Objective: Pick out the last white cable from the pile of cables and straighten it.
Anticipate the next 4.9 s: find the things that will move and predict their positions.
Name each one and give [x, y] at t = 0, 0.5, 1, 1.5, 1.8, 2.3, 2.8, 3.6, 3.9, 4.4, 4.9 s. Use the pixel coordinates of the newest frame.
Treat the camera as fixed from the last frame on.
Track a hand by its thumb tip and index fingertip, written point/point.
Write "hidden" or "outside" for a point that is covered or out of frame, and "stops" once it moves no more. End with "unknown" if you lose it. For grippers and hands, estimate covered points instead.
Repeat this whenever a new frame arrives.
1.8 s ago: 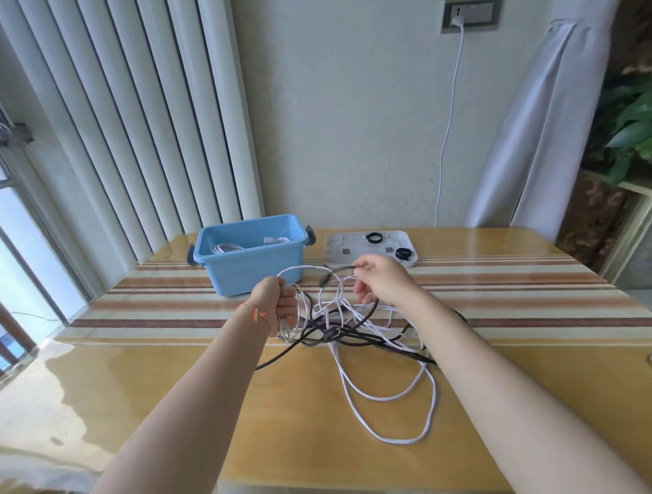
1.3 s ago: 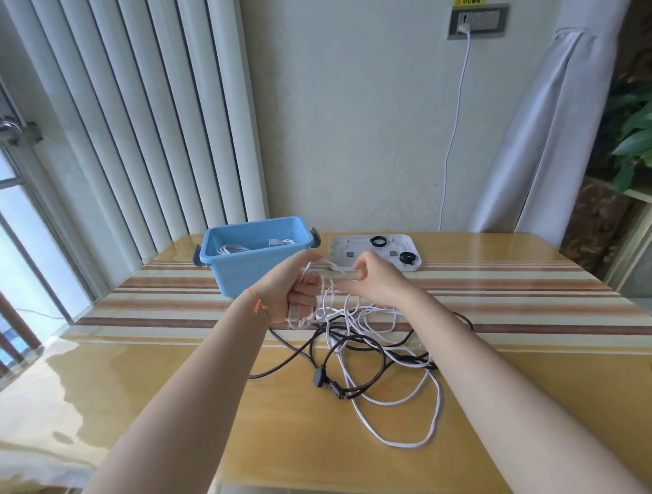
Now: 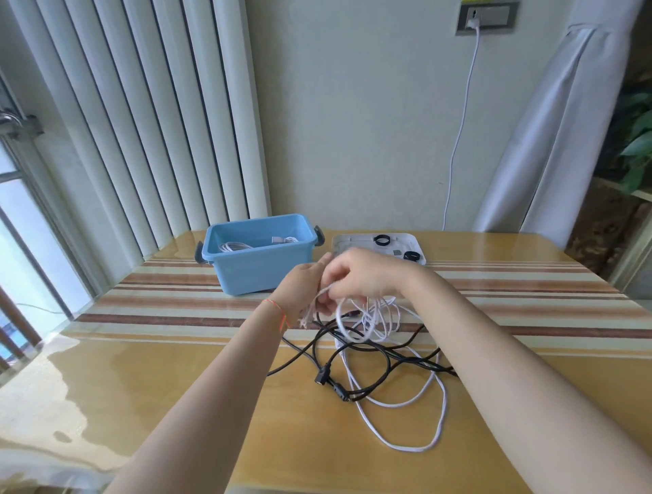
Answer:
long white cable: [359, 321] [359, 319] [362, 319] [363, 319] [352, 323] [349, 327] [355, 328] [342, 312] [336, 313] [347, 307] [345, 322]
left hand: [331, 257]/[331, 284] [309, 264]/[292, 280] [317, 273]/[293, 283] [262, 263]/[256, 281] [317, 255]/[325, 278] [334, 266]/[308, 290] [341, 281]/[315, 296] [322, 277]/[301, 278] [297, 266]/[272, 284] [273, 269]/[266, 283] [330, 271]/[332, 290]
right hand: [329, 297]/[322, 302] [363, 305]/[375, 301] [354, 256]/[351, 271] [379, 295]/[379, 296] [322, 292]/[328, 300] [320, 281]/[325, 288] [337, 299]/[349, 306] [338, 282]/[329, 259] [341, 281]/[353, 285] [385, 281]/[385, 290] [322, 285]/[326, 290]

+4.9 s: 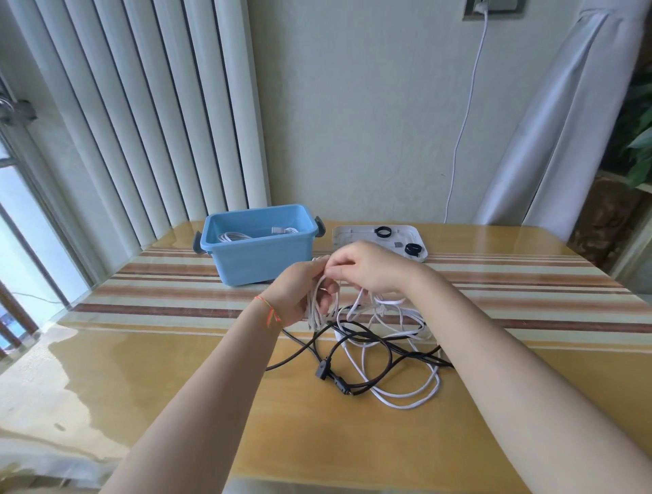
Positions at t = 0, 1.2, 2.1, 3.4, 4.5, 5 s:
long white cable: [346, 314] [341, 302] [343, 286] [355, 314] [351, 289] [351, 292]
left hand: [332, 262]/[333, 281] [331, 250]/[308, 264] [244, 245]/[257, 260] [334, 249]/[314, 279] [337, 264]/[331, 286] [322, 260]/[309, 272]
right hand: [324, 276]/[328, 281] [336, 270]/[335, 263] [378, 284]/[381, 283] [339, 273]/[335, 277] [362, 276]/[358, 278] [393, 251]/[399, 264]

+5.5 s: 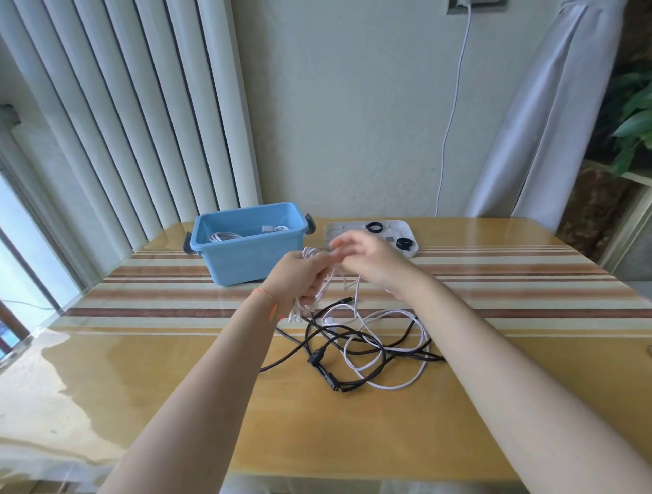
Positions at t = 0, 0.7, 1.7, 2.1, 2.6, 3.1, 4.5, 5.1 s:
long white cable: [331, 295] [340, 303] [319, 291] [323, 292] [323, 293] [296, 280] [294, 281] [315, 291]
left hand: [338, 262]/[319, 274] [332, 245]/[300, 276] [271, 247]/[260, 271] [298, 243]/[279, 262] [294, 244]/[277, 267] [239, 245]/[236, 268] [295, 254]/[295, 270] [309, 251]/[307, 267]
right hand: [343, 263]/[333, 250] [321, 265]/[323, 274] [382, 314]/[384, 311] [347, 293]/[339, 262] [323, 278]/[329, 273] [355, 293]/[356, 288] [426, 251]/[417, 238] [332, 249]/[349, 270]

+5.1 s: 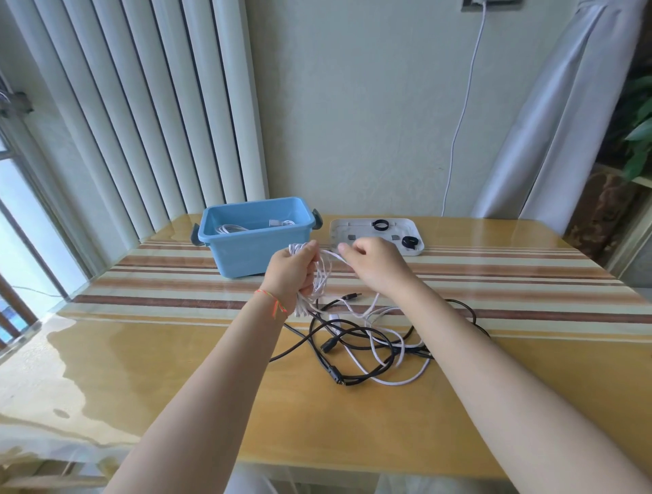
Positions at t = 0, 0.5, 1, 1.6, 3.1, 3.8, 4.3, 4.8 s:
long white cable: [321, 285] [303, 269] [302, 268] [331, 289] [320, 263] [321, 274] [339, 293] [308, 270]
left hand: [316, 245]/[314, 261] [266, 246]/[275, 257] [263, 249]/[272, 259] [350, 261]/[320, 271] [344, 238]/[329, 254] [296, 232]/[280, 264] [330, 243]/[309, 277] [284, 232]/[289, 255]
right hand: [339, 244]/[356, 266] [382, 253]/[383, 272] [424, 281]/[418, 275] [342, 247]/[345, 249] [345, 282]/[336, 272] [411, 270]/[402, 280] [350, 249]/[340, 261] [353, 308]/[334, 309]

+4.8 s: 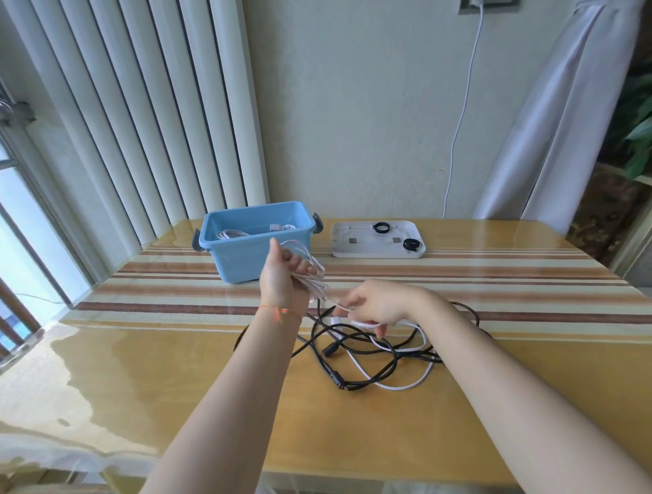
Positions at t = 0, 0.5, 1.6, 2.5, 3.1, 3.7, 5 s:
long white cable: [309, 275] [314, 268] [329, 301] [287, 271] [339, 299] [290, 252] [319, 256]
left hand: [284, 237]/[290, 260] [343, 245]/[332, 267] [348, 273]/[331, 289] [243, 243]/[258, 256] [345, 248]/[328, 287] [259, 233]/[258, 252] [290, 216]/[290, 248]
right hand: [354, 313]/[336, 314] [343, 290]/[340, 290] [351, 258]/[344, 256] [371, 267]/[370, 280] [348, 248]/[351, 262] [366, 260]/[366, 294] [360, 293]/[355, 302]

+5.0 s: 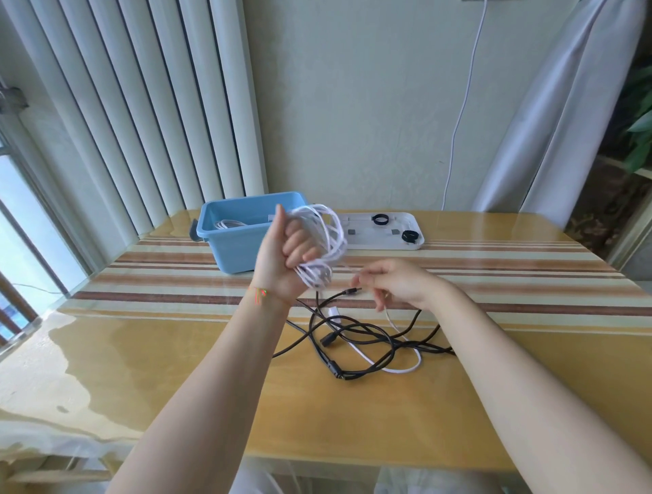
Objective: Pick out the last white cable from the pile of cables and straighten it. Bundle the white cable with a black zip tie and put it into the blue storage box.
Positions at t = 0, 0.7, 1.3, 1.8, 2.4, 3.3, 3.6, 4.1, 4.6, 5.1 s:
long white cable: [318, 247] [323, 295] [295, 249] [341, 282] [357, 284] [364, 261] [364, 262] [337, 278] [339, 276] [342, 269]
black coiled cable tie: [410, 236] [410, 236] [410, 236] [410, 236] [410, 236] [407, 230] [399, 236] [375, 246] [348, 257] [344, 249]
left hand: [288, 205]/[289, 237] [363, 277]/[327, 292] [285, 221]/[276, 238] [344, 225]/[343, 268] [361, 272]/[357, 265] [363, 241]/[361, 251] [362, 241]/[360, 253] [336, 252]/[335, 269] [337, 239]/[334, 266] [345, 235]/[338, 253]
right hand: [359, 284]/[353, 293] [340, 288]/[345, 273] [367, 294]/[370, 302] [330, 259]/[344, 251] [354, 270]/[368, 276] [410, 231]/[406, 234] [407, 235]/[406, 241] [365, 238]/[356, 237] [348, 254]/[343, 258] [355, 253]/[349, 240]

